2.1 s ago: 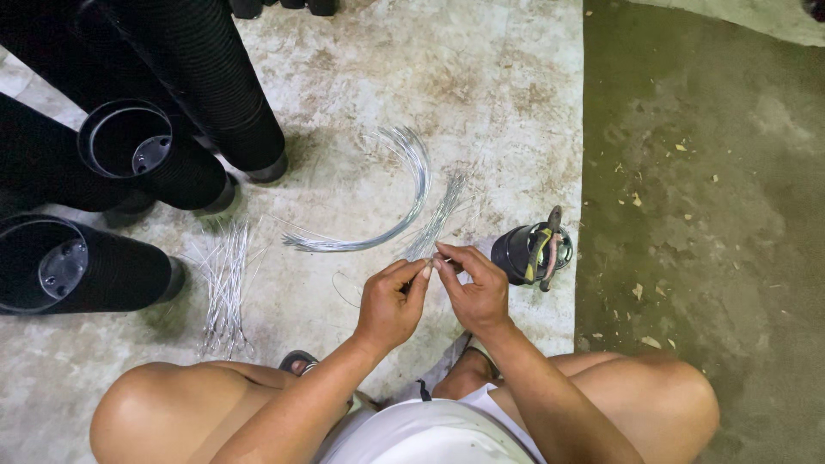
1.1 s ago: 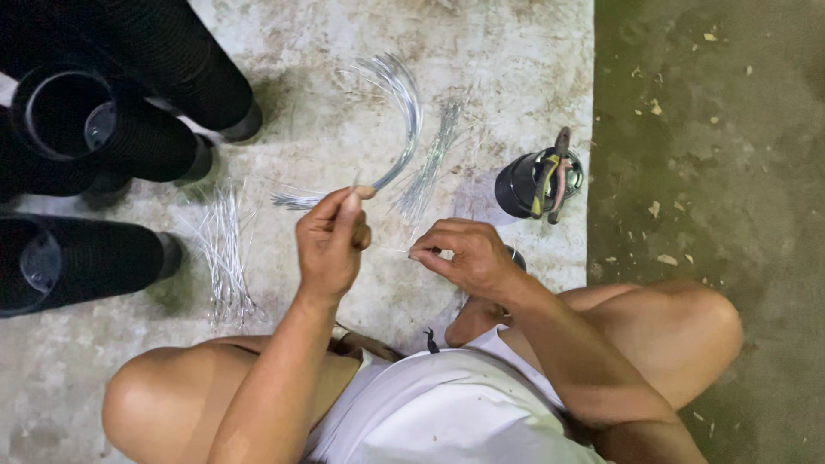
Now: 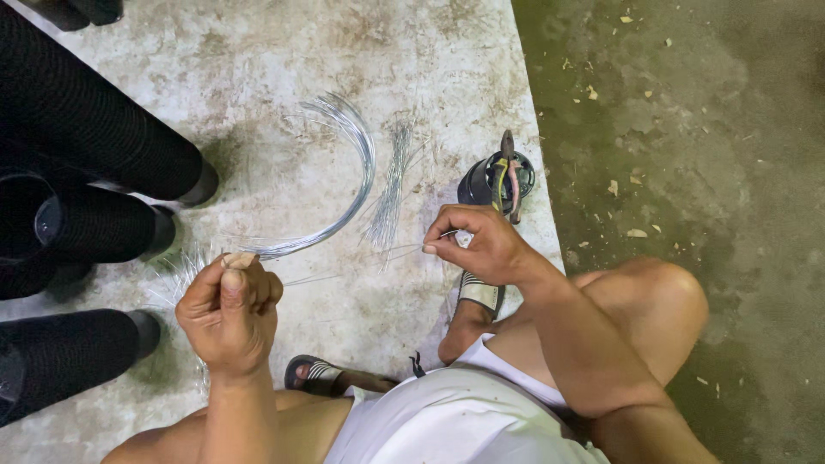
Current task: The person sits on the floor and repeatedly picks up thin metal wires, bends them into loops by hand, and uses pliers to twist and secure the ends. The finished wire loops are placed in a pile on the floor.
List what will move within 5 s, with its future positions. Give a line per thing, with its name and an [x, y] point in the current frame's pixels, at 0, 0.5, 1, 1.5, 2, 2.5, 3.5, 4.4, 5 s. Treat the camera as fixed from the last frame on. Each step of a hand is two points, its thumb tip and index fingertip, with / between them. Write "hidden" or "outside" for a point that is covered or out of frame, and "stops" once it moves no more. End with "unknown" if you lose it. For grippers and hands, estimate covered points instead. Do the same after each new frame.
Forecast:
thin metal wire strands with hook: [351, 268] [361, 227] [352, 247] [352, 258] [368, 259] [376, 253] [364, 260] [365, 263] [375, 269]
left hand: [232, 279]/[247, 259] [381, 259]/[374, 248] [385, 256]/[389, 252] [380, 251]/[384, 247] [380, 254]/[383, 253] [385, 263]/[384, 276] [378, 281]/[368, 289] [383, 288]/[369, 296] [386, 281]/[390, 301]
right hand: [428, 251]/[432, 246] [406, 236]/[411, 237] [397, 253]/[398, 256] [400, 250]/[398, 254] [399, 255]/[396, 257] [394, 269]/[393, 265] [405, 265]/[402, 275] [400, 275]/[399, 283] [400, 283]/[398, 277]

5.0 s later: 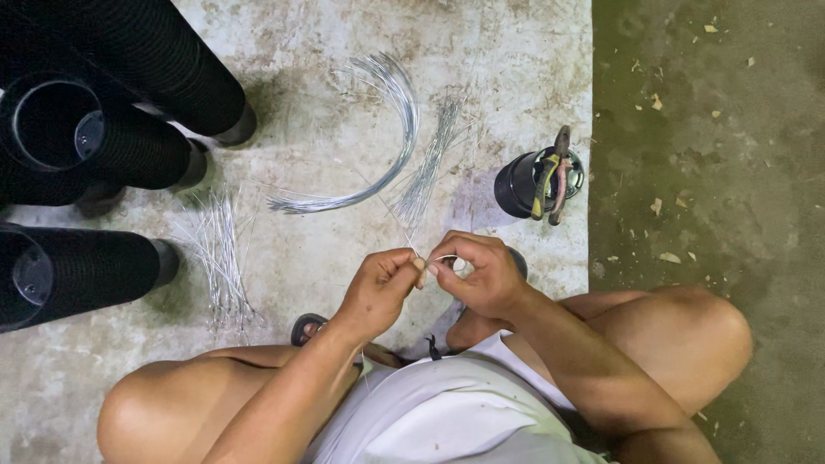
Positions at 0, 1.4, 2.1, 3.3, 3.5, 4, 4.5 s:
thin metal wire strands with hook: [412, 251] [461, 235] [372, 195] [367, 196] [381, 211] [443, 237] [458, 194]
left hand: [420, 265]/[421, 286] [426, 257]/[432, 255] [369, 207]/[385, 210] [359, 212]/[374, 213] [368, 220]/[384, 222] [389, 240]/[405, 243] [397, 250]/[408, 256]
right hand: [436, 271]/[436, 264] [533, 158]/[548, 185] [501, 167]/[496, 169] [404, 302]/[395, 299] [413, 270]/[406, 264] [519, 134]/[514, 133] [547, 125]/[536, 117]

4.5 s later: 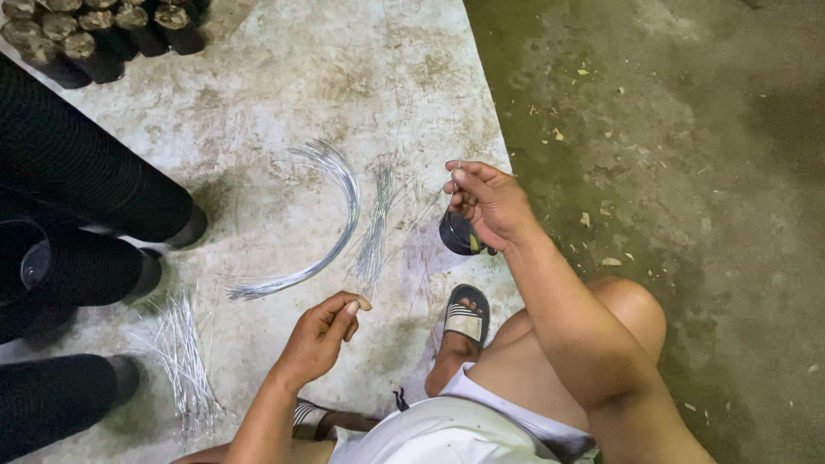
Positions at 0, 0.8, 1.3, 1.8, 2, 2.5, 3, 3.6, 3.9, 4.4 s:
thin metal wire strands with hook: [400, 245] [402, 253] [403, 267] [401, 265] [400, 260] [397, 260] [382, 255] [380, 257] [377, 260] [366, 276]
left hand: [355, 307]/[368, 310] [370, 309]/[388, 307] [379, 314]/[397, 310] [375, 317]/[395, 310] [372, 312]/[391, 307] [362, 304]/[382, 299] [348, 306]/[368, 305] [342, 314]/[358, 308] [332, 320]/[351, 315] [368, 284]/[368, 293]
right hand: [460, 173]/[451, 168] [451, 171]/[449, 172] [447, 170]/[447, 164] [441, 175]/[441, 171] [441, 176]/[441, 173] [437, 174]/[440, 171] [435, 186]/[424, 195] [432, 198]/[427, 203] [433, 206]/[428, 210] [376, 267]/[375, 273]

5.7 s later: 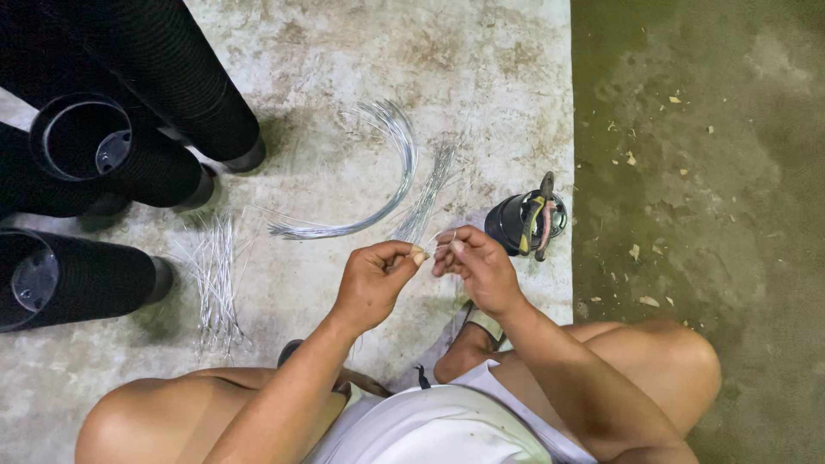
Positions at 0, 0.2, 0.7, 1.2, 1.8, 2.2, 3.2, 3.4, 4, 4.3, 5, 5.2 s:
thin metal wire strands with hook: [419, 260] [416, 259] [410, 261] [418, 291] [406, 266] [405, 278] [387, 280] [389, 283] [411, 291] [388, 287] stops
left hand: [420, 260]/[425, 262] [421, 258]/[424, 259] [412, 258]/[413, 251] [429, 299]/[435, 294] [415, 265]/[416, 259] [422, 283]/[424, 277] [419, 275]/[418, 268] [421, 280]/[420, 273] [429, 301]/[433, 295] [415, 288]/[421, 278] [417, 288]/[417, 281] [418, 291]/[417, 286]
right hand: [456, 243]/[442, 241] [449, 254]/[446, 244] [423, 276]/[424, 274] [450, 279]/[445, 279] [434, 278]/[432, 272] [440, 272]/[439, 265] [435, 285]/[438, 278] [436, 288]/[440, 284] [440, 288]/[440, 297] [437, 285]/[436, 291] [430, 295]/[433, 278] [436, 295]/[438, 285]

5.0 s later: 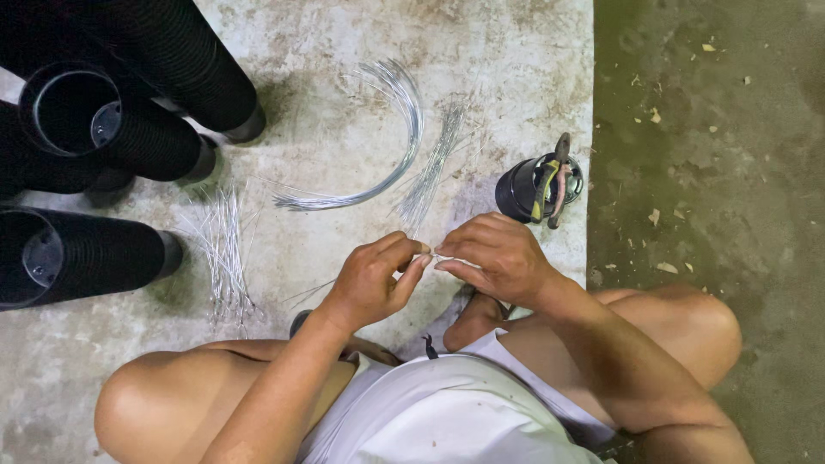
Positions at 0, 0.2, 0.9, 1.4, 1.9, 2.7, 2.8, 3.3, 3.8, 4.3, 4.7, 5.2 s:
thin metal wire strands with hook: [393, 264] [394, 265] [381, 260] [378, 261] [377, 267] [386, 269] [383, 267] [423, 237] [416, 202] [439, 103] [422, 144] [409, 125]
pliers with yellow and pink handles: [556, 175] [556, 175] [556, 175] [556, 175] [556, 175] [556, 175] [556, 175] [556, 175] [556, 175] [552, 172] [554, 166] [400, 241]
left hand: [424, 261]/[424, 253] [425, 264]/[424, 259] [422, 268]/[425, 260] [421, 267]/[423, 260] [425, 281]/[430, 272] [431, 280]/[428, 275] [436, 275]/[429, 273] [419, 247]/[410, 232] [431, 262]/[433, 240] [403, 234]/[404, 216] [379, 235]/[385, 217] [354, 224]/[350, 220]
right hand: [437, 269]/[440, 250] [444, 267]/[445, 258] [451, 254]/[448, 250] [442, 265]/[442, 253] [454, 274]/[450, 266] [452, 273]/[452, 266] [448, 274]/[448, 266] [454, 249]/[453, 245] [437, 242]/[429, 245] [525, 210]/[571, 175] [547, 181]/[574, 172] [433, 265]/[421, 253]

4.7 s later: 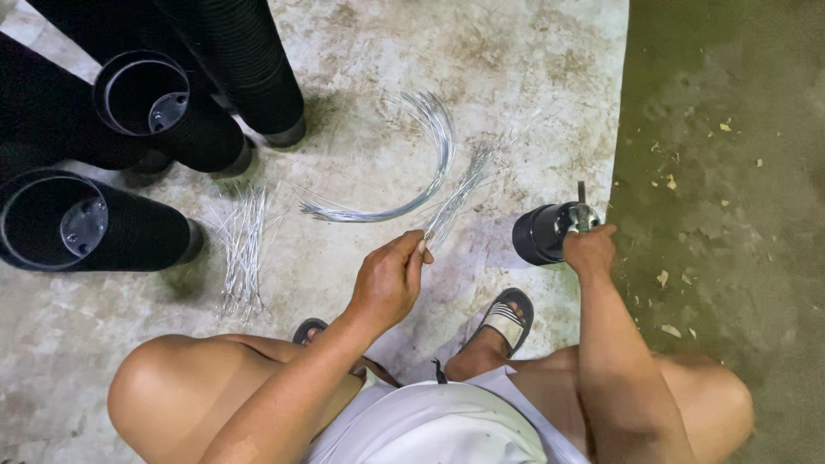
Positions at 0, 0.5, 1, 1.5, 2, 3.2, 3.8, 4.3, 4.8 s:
thin metal wire strands with hook: [474, 174] [468, 155] [467, 170] [471, 171] [473, 168] [484, 140] [498, 142] [489, 137] [473, 134]
pliers with yellow and pink handles: [583, 217] [460, 257] [448, 266] [449, 266] [449, 267] [447, 268] [450, 270] [445, 267] [442, 265]
left hand: [418, 251]/[427, 235] [400, 236]/[396, 231] [403, 240]/[398, 240] [403, 240]/[396, 243] [404, 235]/[402, 246] [401, 231]/[414, 248] [403, 238]/[413, 252] [407, 243]/[399, 226] [402, 242]/[398, 238]
right hand: [570, 230]/[597, 226] [463, 288]/[451, 276] [459, 296]/[452, 285] [459, 295]/[460, 290] [459, 298]/[443, 280] [453, 298]/[438, 276] [455, 295]/[444, 282] stops

